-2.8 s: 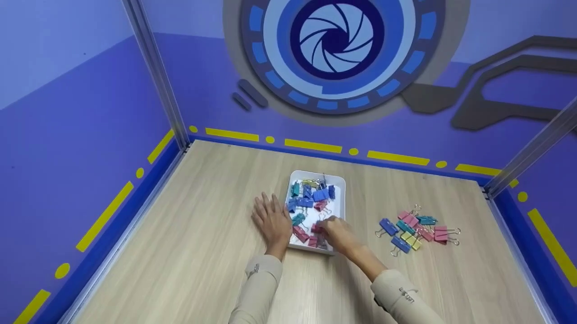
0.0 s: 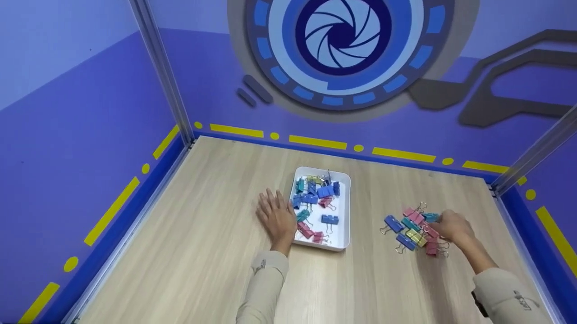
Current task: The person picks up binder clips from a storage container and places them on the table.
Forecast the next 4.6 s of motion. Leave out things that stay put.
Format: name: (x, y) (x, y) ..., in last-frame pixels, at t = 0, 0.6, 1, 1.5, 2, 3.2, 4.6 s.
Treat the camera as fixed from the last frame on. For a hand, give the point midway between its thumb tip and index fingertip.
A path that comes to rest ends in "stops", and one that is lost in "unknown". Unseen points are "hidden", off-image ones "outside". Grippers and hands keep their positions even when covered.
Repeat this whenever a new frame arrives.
blue binder clip: (330, 220) (326, 221) (324, 221) (326, 226) (387, 231) (400, 233) (423, 249)
pink binder clip: (318, 238) (318, 238) (318, 238) (318, 238) (318, 238) (318, 238) (327, 219)

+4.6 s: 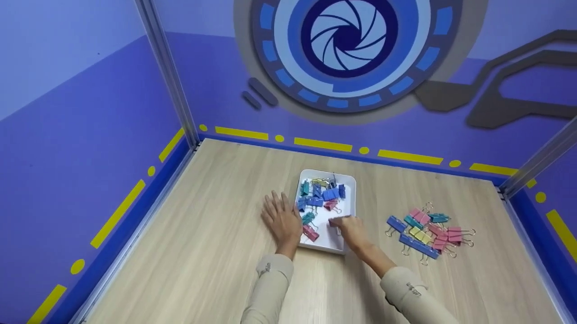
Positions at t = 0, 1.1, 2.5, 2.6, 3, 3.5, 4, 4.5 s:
pink binder clip: (333, 222) (390, 237) (395, 235) stops
pink binder clip: (331, 204) (331, 204) (332, 222) (332, 224) (331, 232) (379, 231) (409, 253) (405, 247)
right hand: (336, 227) (393, 240) (336, 222) (335, 224) (335, 235) (376, 232) (409, 253) (406, 249)

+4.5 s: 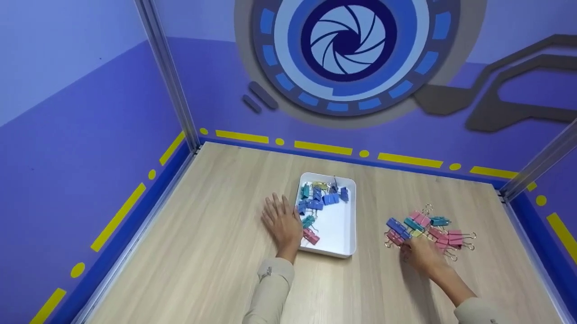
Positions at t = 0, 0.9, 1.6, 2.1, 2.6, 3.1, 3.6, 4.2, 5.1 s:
large blue binder clip: (331, 199) (328, 200) (333, 224) (344, 224) (423, 261) (420, 266) (414, 270) (413, 256) (415, 255)
right hand: (406, 252) (331, 196) (335, 224) (347, 226) (422, 257) (420, 261) (415, 265) (416, 251) (346, 195)

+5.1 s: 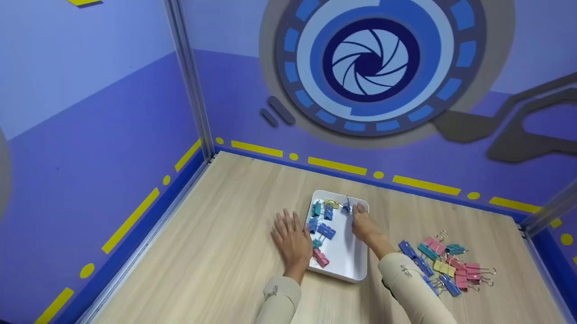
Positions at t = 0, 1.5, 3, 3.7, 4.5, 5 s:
blue binder clip: (360, 210) hidden (409, 290) hidden hidden (411, 289)
blue binder clip: (347, 209) (347, 209) (347, 209) (344, 214) (346, 249) (343, 266)

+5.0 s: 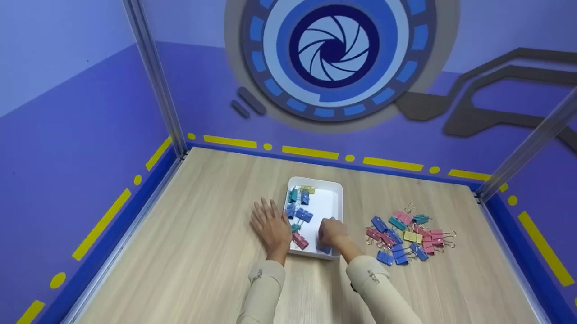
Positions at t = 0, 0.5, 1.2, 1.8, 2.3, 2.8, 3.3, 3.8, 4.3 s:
blue binder clip: (323, 245) (322, 246) (385, 250) (417, 269) (413, 262) stops
right hand: (323, 246) (322, 250) (381, 249) (420, 266) (416, 259) (398, 240) (323, 218) (316, 220) unknown

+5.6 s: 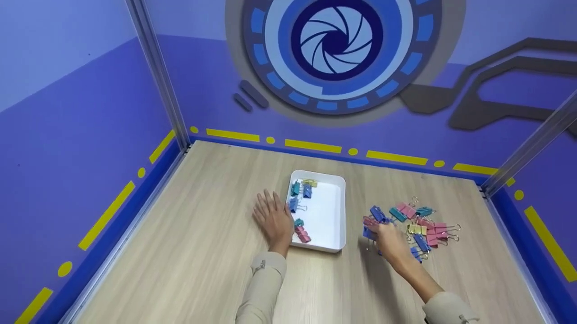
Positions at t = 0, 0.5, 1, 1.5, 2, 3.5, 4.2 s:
blue binder clip: (370, 233) (371, 244) (375, 238) (379, 240) stops
pink binder clip: (303, 235) (303, 235) (303, 235) (303, 235) (302, 232) (384, 192) (461, 239)
right hand: (375, 235) (378, 247) (378, 245) (327, 229) (304, 235) (387, 199) (463, 244)

